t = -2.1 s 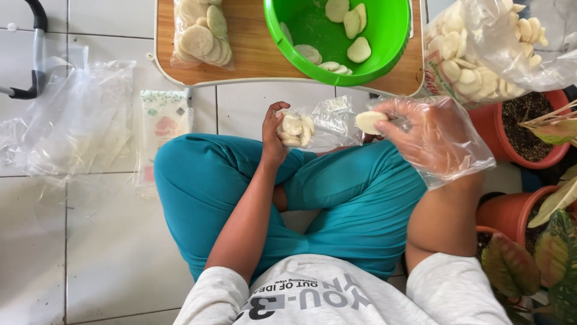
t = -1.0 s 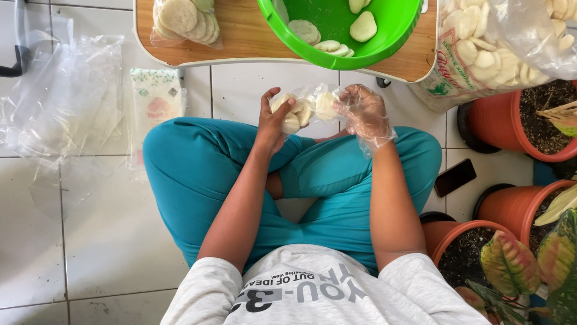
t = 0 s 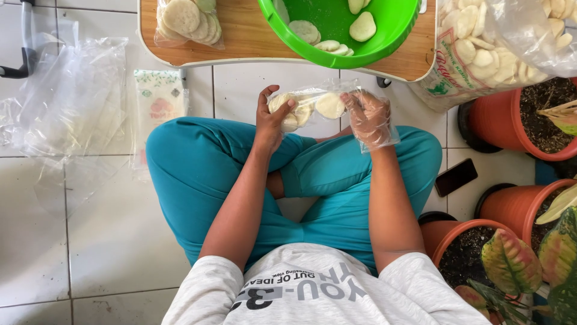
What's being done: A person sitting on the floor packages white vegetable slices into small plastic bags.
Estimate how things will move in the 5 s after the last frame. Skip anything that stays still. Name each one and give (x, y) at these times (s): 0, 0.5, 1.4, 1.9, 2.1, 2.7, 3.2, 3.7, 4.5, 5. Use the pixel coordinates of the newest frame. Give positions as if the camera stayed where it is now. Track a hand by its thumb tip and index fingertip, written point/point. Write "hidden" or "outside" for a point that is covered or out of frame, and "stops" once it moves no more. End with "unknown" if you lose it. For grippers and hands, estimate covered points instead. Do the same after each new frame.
small clear plastic bag of white slices: (302, 107) (301, 110) (293, 108) (296, 111) (297, 114) (299, 115) (296, 114) (307, 106) (328, 120) (328, 117)
round white slice: (330, 106) (324, 113) (301, 108) (302, 116) (301, 123) (298, 123) hidden hidden hidden hidden
left hand: (292, 101)/(275, 87) (290, 101)/(280, 88) (270, 91)/(271, 89) (277, 93)/(275, 88) (279, 94)/(276, 88) (282, 95)/(284, 87) (289, 97)/(283, 88) (294, 107)/(281, 81) (324, 141)/(318, 115) (325, 139)/(315, 112)
right hand: (343, 94)/(345, 107) (334, 99)/(334, 109) (309, 120)/(315, 105) (316, 125)/(319, 113) (311, 129)/(314, 117) (311, 127)/(325, 114) (307, 127)/(329, 113) (326, 110)/(332, 101) (356, 103)/(360, 112) (372, 98)/(369, 103)

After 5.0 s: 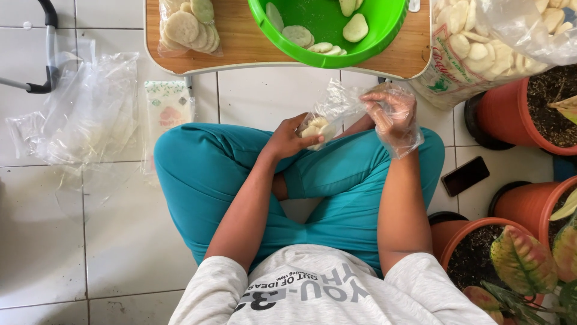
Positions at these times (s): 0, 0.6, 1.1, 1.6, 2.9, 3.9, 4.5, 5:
small clear plastic bag of white slices: (325, 120) (324, 117) (327, 126) (335, 122) (318, 131) (304, 105) (303, 102) (307, 105)
round white slice: hidden hidden hidden hidden hidden hidden outside (371, 83)
left hand: (325, 142)/(315, 117) (323, 134)/(315, 110) (325, 136)/(321, 118) (325, 136)/(321, 115) (306, 110)/(326, 127) (284, 100)/(303, 103) (280, 97)/(295, 95) (292, 106)/(285, 86)
right hand: (365, 100)/(363, 104) (356, 106)/(358, 86) (341, 107)/(353, 109) (364, 92)/(376, 104) (325, 122)/(334, 114) (304, 24)/(304, 9) outside (373, 85)/(378, 74)

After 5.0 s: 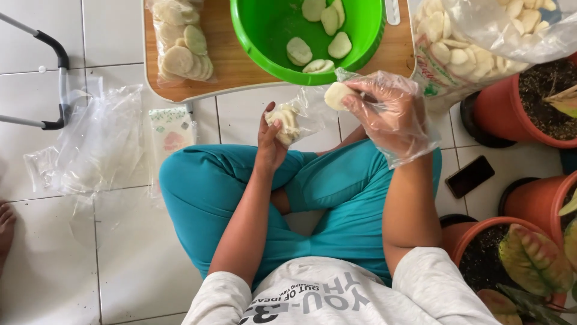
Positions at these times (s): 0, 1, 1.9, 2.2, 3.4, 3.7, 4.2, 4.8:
round white slice: (339, 96) (327, 121) (302, 114) (301, 126) (305, 115) (305, 127) (307, 135) (300, 129)
left hand: (279, 122)/(271, 103) (279, 121)/(273, 107) (277, 120)/(272, 109) (277, 121)/(272, 109) (292, 133)/(263, 108) (296, 136)/(264, 105) (293, 133)/(261, 106) (273, 120)/(264, 107)
right hand: (341, 97)/(344, 87) (345, 118)/(335, 116) (320, 126)/(324, 110) (309, 127)/(320, 111) (300, 124)/(310, 120) (303, 132)/(310, 125) (306, 131)/(314, 130) (300, 135)/(304, 115)

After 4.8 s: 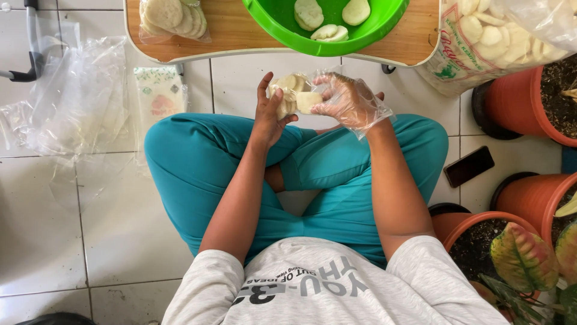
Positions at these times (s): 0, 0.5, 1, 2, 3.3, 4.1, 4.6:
left hand: (278, 89)/(269, 72) (275, 88)/(275, 75) (276, 92)/(279, 87) (276, 92)/(279, 87) (272, 84)/(287, 79) (281, 92)/(303, 97) (275, 86)/(303, 91)
right hand: (309, 110)/(315, 86) (311, 98)/(314, 90) (316, 95)/(316, 91) (308, 105)/(311, 96) (336, 107)/(332, 105) (279, 105)/(262, 78) outside

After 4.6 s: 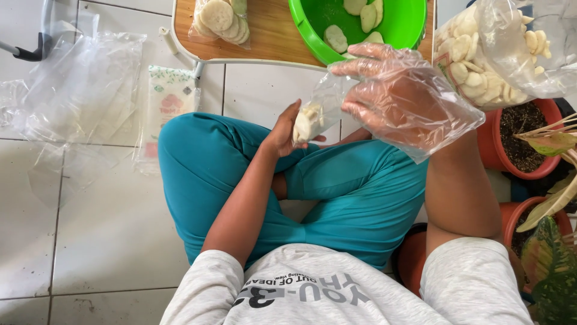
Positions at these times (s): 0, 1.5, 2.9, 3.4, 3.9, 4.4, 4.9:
small clear plastic bag of white slices: (316, 115) (322, 130) (336, 116) (341, 118) stops
oval white slice: (335, 38) (335, 38) (335, 38) (348, 37) (383, 21) (355, 31) (355, 31)
left hand: (297, 99)/(317, 108) (316, 113)/(330, 125) (330, 145)/(334, 113) stops
right hand: (468, 32)/(456, 35) (342, 133)/(349, 129) (376, 17)/(377, 6) (347, 52)/(349, 26) (399, 8)/outside (386, 23)/(383, 20) (369, 31)/(376, 32)

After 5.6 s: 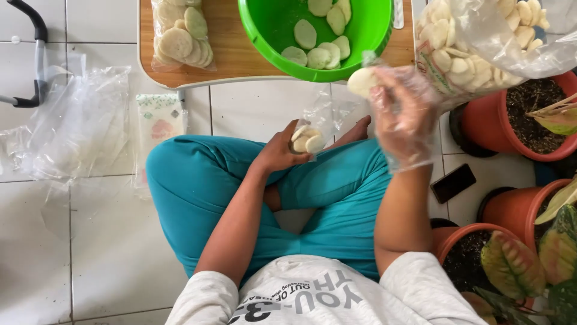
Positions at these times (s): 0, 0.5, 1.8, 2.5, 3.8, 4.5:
small clear plastic bag of white slices: (315, 131) (324, 130) (317, 144) (306, 143) (306, 141) (305, 133)
smooth white slice: (363, 82) (356, 113) (317, 136) (300, 136) hidden hidden
left hand: (311, 157)/(308, 121) (313, 156)/(309, 125) (313, 163)/(312, 140) (308, 148)/(302, 130) (313, 153)/(307, 129) (310, 142)/(302, 128)
right hand: (375, 84)/(369, 73) (362, 113)/(362, 112) (326, 126)/(333, 125) (311, 130)/(317, 128) (313, 123)/(325, 126) (347, 111)/(348, 99)

